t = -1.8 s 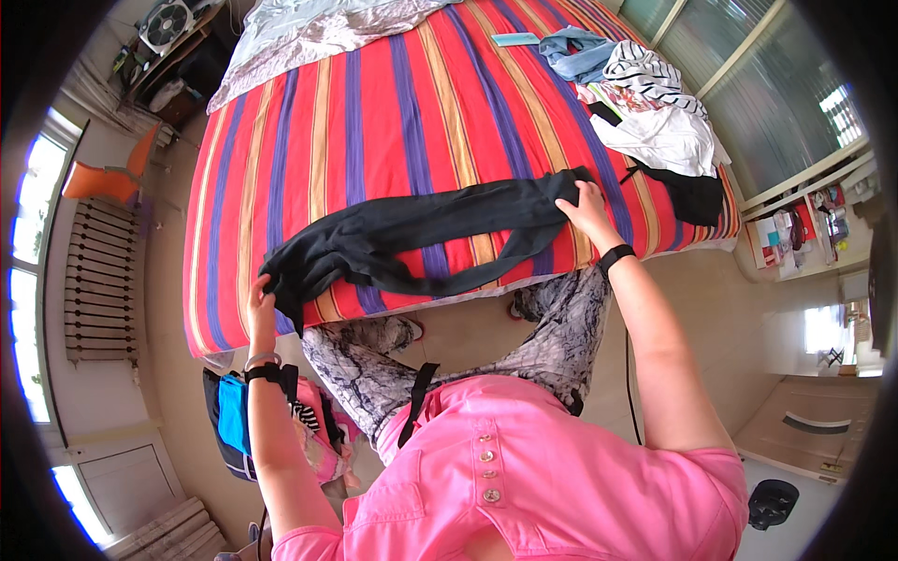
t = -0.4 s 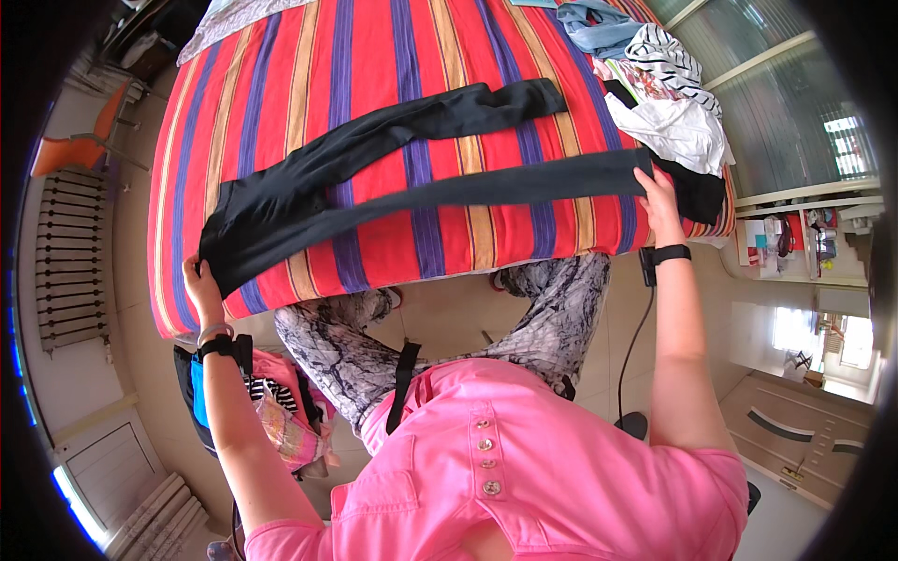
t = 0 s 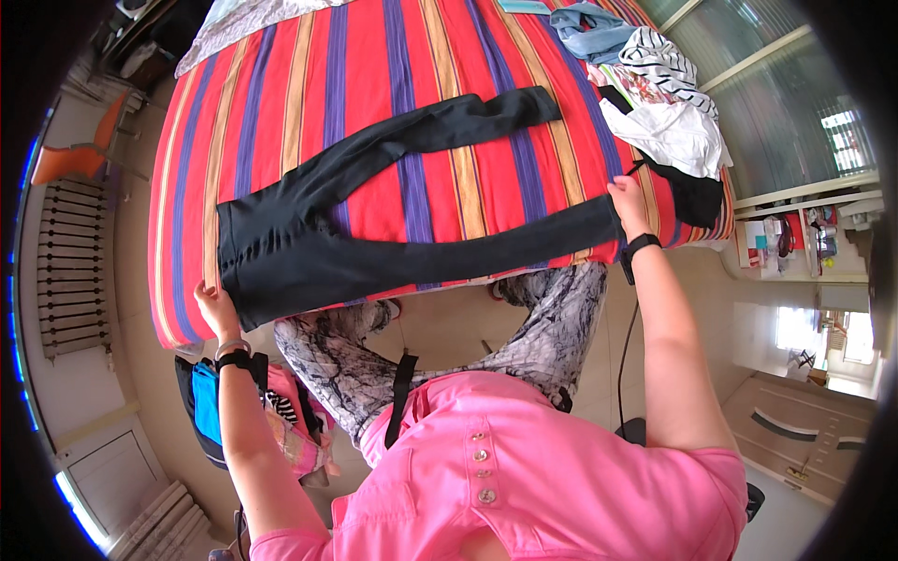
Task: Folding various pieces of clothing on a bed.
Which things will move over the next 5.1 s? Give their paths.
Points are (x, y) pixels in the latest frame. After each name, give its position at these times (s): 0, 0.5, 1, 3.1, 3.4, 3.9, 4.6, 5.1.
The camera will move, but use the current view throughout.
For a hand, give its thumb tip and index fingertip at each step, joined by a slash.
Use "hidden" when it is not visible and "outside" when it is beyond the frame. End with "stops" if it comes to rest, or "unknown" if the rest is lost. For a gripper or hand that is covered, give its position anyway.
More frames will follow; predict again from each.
black leggings: (337, 250) (327, 235) (335, 235) (492, 159) (515, 143) (507, 188) (456, 266) (497, 222)
left hand: (218, 288)/(206, 280) (240, 212)/(233, 191) (217, 220)/(217, 212) (460, 259)/(427, 193) (479, 184)/(422, 86) (528, 145)/(533, 125) (396, 326)/(412, 314) (477, 208)/(473, 168)
right hand: (607, 182)/(611, 178) (546, 101)/(557, 95) (586, 105)/(588, 98) (547, 122)/(492, 103) (607, 92)/(535, 66) (507, 248)/(494, 181) (478, 289)/(459, 265) (539, 228)/(550, 203)

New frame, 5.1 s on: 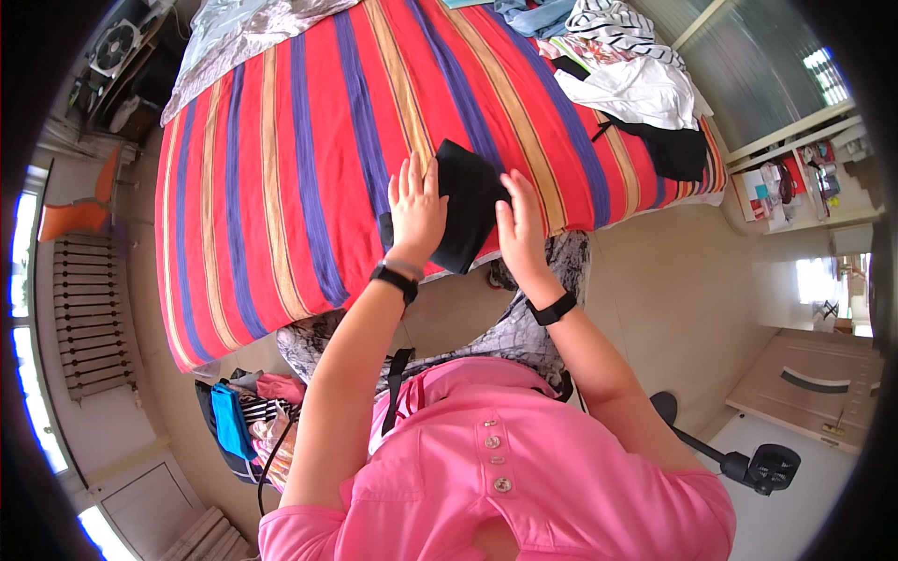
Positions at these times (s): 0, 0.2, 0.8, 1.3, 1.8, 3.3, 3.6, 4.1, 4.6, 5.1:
black leggings: (460, 205) (438, 208) (422, 214) (136, 486) (227, 470) hidden hidden hidden hidden (229, 465)
white printed T-shirt: (638, 91) (638, 91) (638, 91) (638, 91) (638, 91) (651, 87) (654, 93) (659, 90) (641, 110) (511, 179)
left hand: (443, 195)/(430, 159) (443, 249)/(435, 213) (418, 218)/(415, 219) (162, 445)/(152, 450) (276, 454)/(267, 449) unknown
right hand: (501, 204)/(507, 178) (450, 200)/(451, 166) (478, 181)/(475, 165) (453, 213)/(453, 184) (462, 222)/(464, 192) (576, 90)/(587, 85) (523, 124)/(525, 112) (592, 108)/(596, 89) (512, 149)/(510, 144) (518, 181)/(544, 162)

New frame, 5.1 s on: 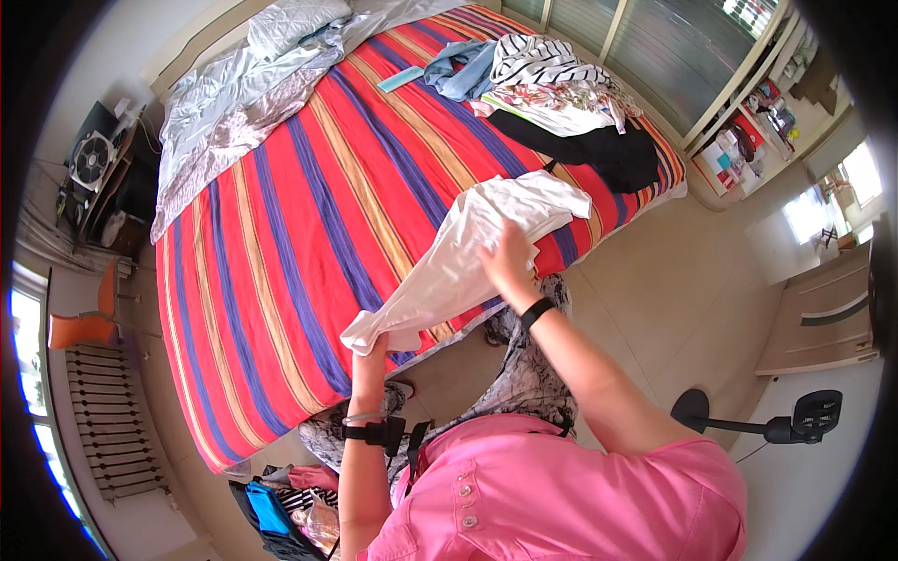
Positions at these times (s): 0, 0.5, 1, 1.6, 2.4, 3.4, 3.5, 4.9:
white printed T-shirt: (463, 252) (358, 123) (359, 305) (339, 288) (362, 302) (286, 245) (302, 254) (375, 268)
left hand: (386, 332)/(386, 323) (214, 188)/(219, 166) (318, 400)/(317, 404) (306, 343)/(301, 340) (289, 332)/(301, 325) (174, 323)/(170, 309) (199, 331)/(195, 319) (301, 274)/(293, 265)
right hand: (481, 245)/(500, 220) (497, 7)/(486, 10) (501, 287)/(494, 288) (458, 234)/(446, 245) (503, 234)/(485, 240) (543, 108)/(539, 94) (542, 134)/(539, 120) (454, 185)/(457, 173)

